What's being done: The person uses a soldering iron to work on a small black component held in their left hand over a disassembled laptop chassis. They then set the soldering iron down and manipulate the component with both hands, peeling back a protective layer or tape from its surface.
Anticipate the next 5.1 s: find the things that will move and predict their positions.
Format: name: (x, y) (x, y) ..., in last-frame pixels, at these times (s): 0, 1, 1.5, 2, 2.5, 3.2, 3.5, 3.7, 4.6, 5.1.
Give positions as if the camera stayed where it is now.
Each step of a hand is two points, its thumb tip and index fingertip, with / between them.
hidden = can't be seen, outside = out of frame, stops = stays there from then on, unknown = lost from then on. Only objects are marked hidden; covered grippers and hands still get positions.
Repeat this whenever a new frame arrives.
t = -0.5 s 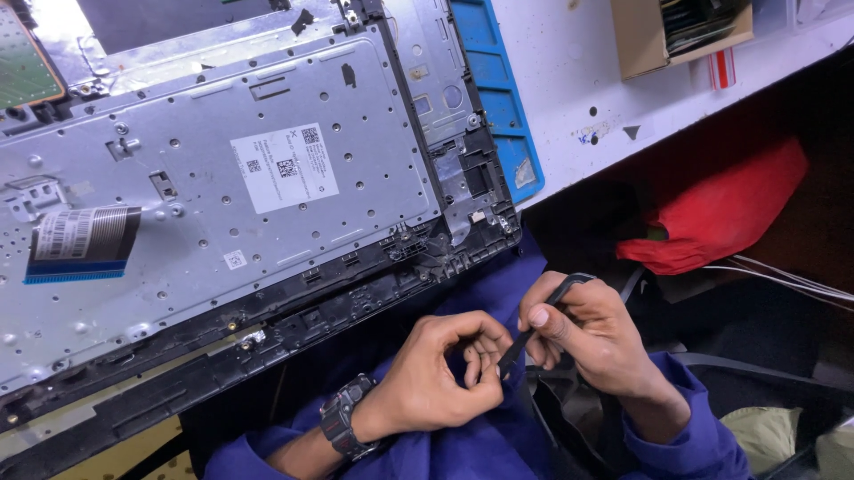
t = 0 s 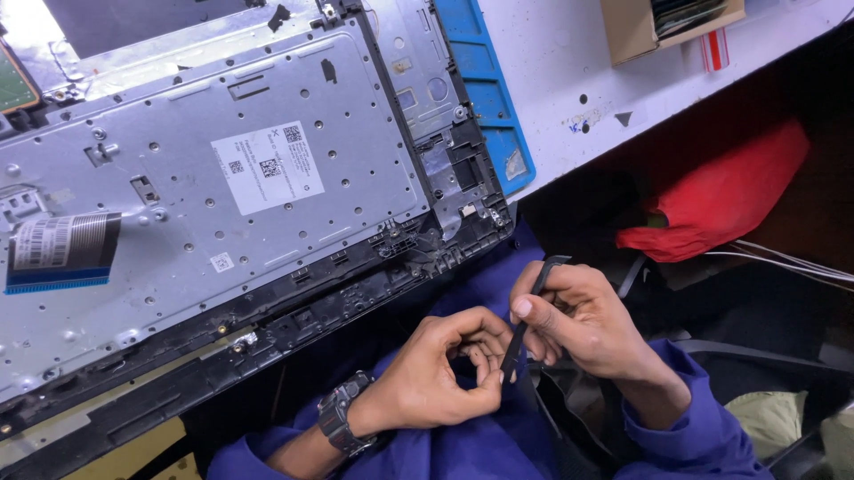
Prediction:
thin black strap: (523, 327) (529, 322) (539, 315) (531, 330) (496, 341) (490, 337) (492, 337) (494, 336) (503, 327) (519, 325)
left hand: (498, 373)/(514, 358) (505, 345)/(512, 340) (484, 343)/(512, 318) (490, 348)/(497, 326) (499, 353)/(478, 371) (489, 340)/(470, 354) (488, 345)/(478, 350) (480, 354)/(487, 343) (488, 348)/(491, 357) (469, 351)/(509, 333)
right hand: (514, 301)/(519, 325) (531, 292)/(531, 313) (590, 264)/(577, 278) (575, 334)/(551, 313) (500, 328)/(487, 306) (489, 320)/(495, 320) (491, 318)/(501, 321) (497, 313)/(509, 317) (506, 308)/(515, 297) (538, 291)/(551, 280)

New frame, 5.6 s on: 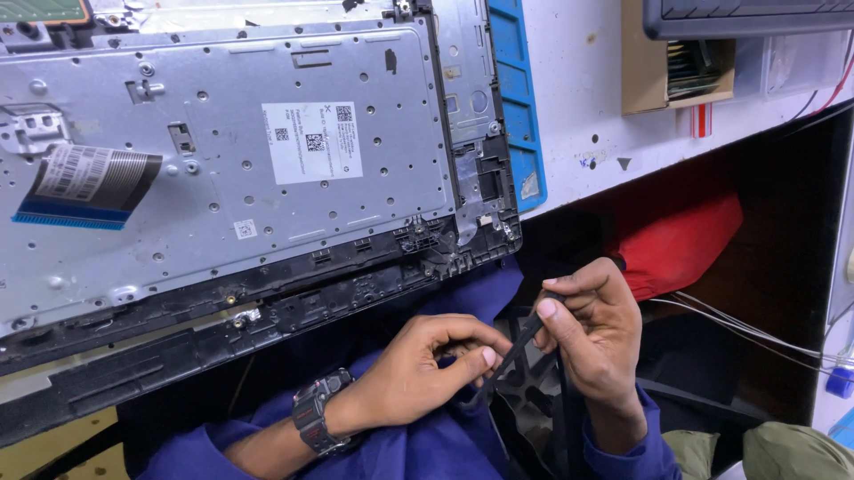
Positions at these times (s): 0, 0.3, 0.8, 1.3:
thin black strap: (526, 335) (518, 335) (539, 337) (547, 342)
left hand: (497, 354)/(513, 356) (489, 363)/(506, 365) (488, 356)/(513, 361) (431, 327)/(452, 334)
right hand: (544, 300)/(555, 292) (535, 308)/(548, 298) (560, 299)/(570, 289) (565, 314)/(571, 299)

